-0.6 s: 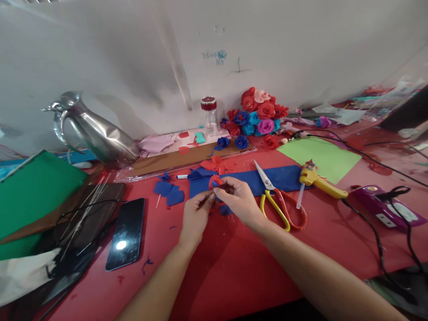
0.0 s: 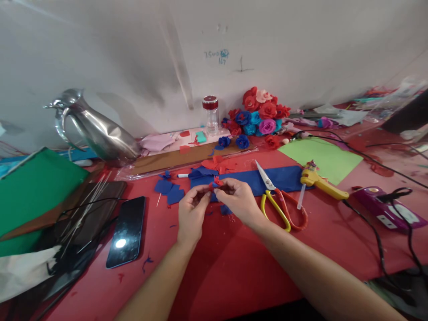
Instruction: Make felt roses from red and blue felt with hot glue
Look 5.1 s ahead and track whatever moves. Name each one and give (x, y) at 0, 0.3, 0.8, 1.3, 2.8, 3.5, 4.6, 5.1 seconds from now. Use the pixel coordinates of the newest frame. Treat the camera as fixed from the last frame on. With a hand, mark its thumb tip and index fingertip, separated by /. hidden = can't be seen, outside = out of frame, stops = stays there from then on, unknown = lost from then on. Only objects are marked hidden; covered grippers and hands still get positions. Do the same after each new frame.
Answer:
small red and blue felt rose: (217, 183) (216, 184) (212, 185) (207, 189) (209, 184) (203, 183) (202, 184) (207, 187)
left hand: (212, 192)/(211, 187) (211, 191)/(210, 190) (206, 190)/(203, 182) (203, 193)/(198, 177) (213, 194)/(209, 196) (209, 190)/(205, 192) (207, 188)/(204, 193) (210, 191)/(209, 196)
right hand: (216, 190)/(214, 192) (215, 191)/(213, 192) (213, 195)/(211, 195) (210, 199)/(208, 198) (211, 194)/(212, 193) (210, 197)/(211, 193) (215, 197)/(208, 199) (218, 182)/(217, 194)

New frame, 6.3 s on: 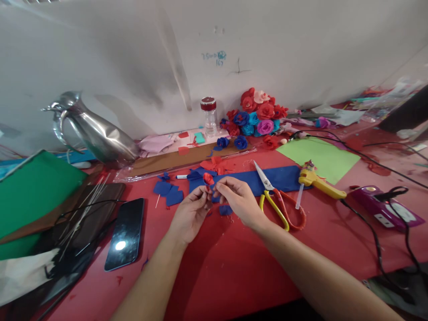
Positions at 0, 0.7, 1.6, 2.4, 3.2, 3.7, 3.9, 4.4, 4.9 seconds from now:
right hand: (216, 185)/(216, 194) (210, 191)/(210, 192) (213, 195)/(210, 201) (209, 195)/(212, 200) (208, 195)/(210, 194) (209, 194)/(208, 198) (209, 194)/(207, 199) (210, 197)/(211, 199) (210, 199)/(209, 201)

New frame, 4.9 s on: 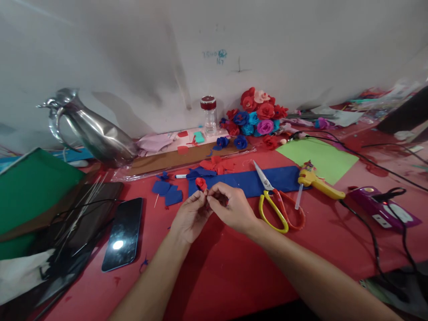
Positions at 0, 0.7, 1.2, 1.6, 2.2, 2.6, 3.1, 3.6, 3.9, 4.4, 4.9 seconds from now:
small red and blue felt rose: (201, 185) (207, 184) (209, 187) (211, 187) (210, 185) (209, 187) (212, 183) (204, 188) (211, 182) stops
left hand: (209, 193)/(204, 196) (210, 195)/(204, 196) (212, 198)/(207, 195) stops
right hand: (210, 199)/(209, 201) (207, 196)/(205, 196) (204, 197)/(207, 200) (206, 193)/(211, 200) (205, 194)/(207, 200) (206, 192)/(210, 203) (210, 190)/(214, 202) (207, 195)/(211, 205) (210, 190)/(213, 201) stops

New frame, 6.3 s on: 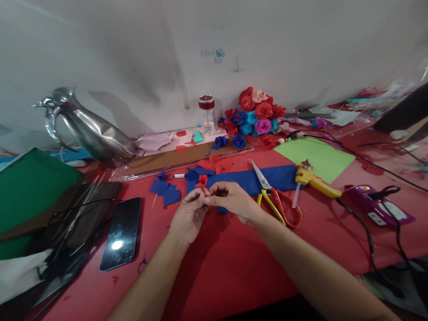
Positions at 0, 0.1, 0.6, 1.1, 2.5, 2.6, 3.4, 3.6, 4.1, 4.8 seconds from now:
small red and blue felt rose: (202, 184) (203, 184) (213, 187) (214, 187) (214, 187) (214, 187) (207, 181) (207, 182) (207, 184) (210, 183)
right hand: (200, 201)/(209, 199) (203, 202)/(208, 198) (216, 174)/(218, 188) (215, 175)/(218, 188) (216, 183)/(218, 188) (216, 183)/(217, 188) (207, 193)/(206, 189) (206, 193)/(207, 191) (203, 196)/(207, 193) (205, 193)/(208, 196)

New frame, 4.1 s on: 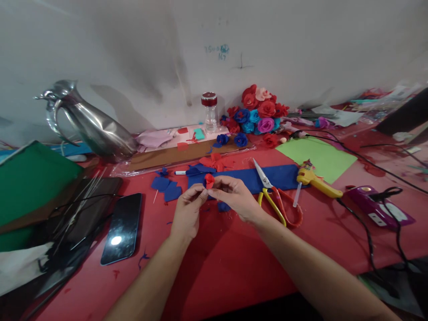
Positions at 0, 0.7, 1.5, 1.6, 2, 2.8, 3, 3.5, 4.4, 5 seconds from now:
small red and blue felt rose: (209, 181) (212, 180) (187, 174) (181, 172) (176, 170) (169, 174) (176, 178) (185, 183) (170, 177) (178, 183)
blue felt petal: (223, 207) (223, 207) (223, 207) (224, 204) (224, 196) (226, 181) (212, 184) (207, 178) (204, 187) (211, 187)
left hand: (212, 191)/(206, 192) (211, 190)/(209, 190) (195, 182)/(189, 188) (190, 180)/(184, 185) (184, 179)/(178, 184) (186, 181)/(186, 181) (191, 181)/(191, 180) (198, 183)/(198, 179) (195, 180)/(192, 186) (209, 189)/(204, 186)
right hand: (205, 193)/(208, 190) (206, 190)/(210, 193) (213, 186)/(210, 189) (213, 192)/(207, 192) (214, 198)/(210, 195) (231, 180)/(221, 171) (216, 184)/(211, 180) (217, 173)/(212, 171) (216, 184)/(212, 173) (218, 180)/(215, 173)

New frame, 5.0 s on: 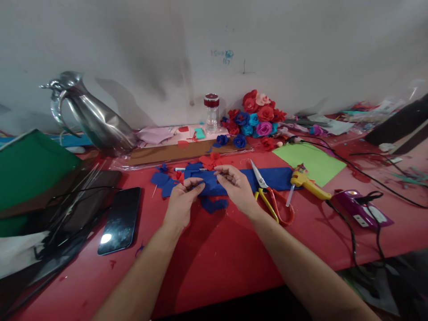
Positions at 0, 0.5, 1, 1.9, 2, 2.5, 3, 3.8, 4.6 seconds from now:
small red and blue felt rose: (179, 177) (176, 175) (172, 174) (175, 174) (180, 174) (183, 174) (181, 175) (181, 173) (216, 192)
blue felt petal: (211, 182) (206, 183) (206, 183) (206, 183) (206, 182) (207, 183) (206, 183) (202, 184) (212, 207)
yellow hot glue gun: (308, 182) (308, 182) (308, 182) (308, 182) (308, 182) (308, 182) (308, 182) (308, 182) (322, 176)
left hand: (208, 185)/(203, 182) (202, 179)/(196, 183) (202, 181)/(195, 183) (203, 182)/(197, 175) (204, 184)/(199, 175) (205, 182)/(202, 181) (200, 181)/(199, 182) (201, 181)/(199, 182) (221, 213)/(220, 214)
right hand: (217, 177)/(214, 170) (213, 180)/(213, 180) (215, 182)/(208, 180) (214, 182)/(208, 179) (212, 178)/(209, 179) (209, 183)/(210, 185) (212, 182)/(211, 185) (265, 184)/(256, 179) (306, 187)/(305, 187)

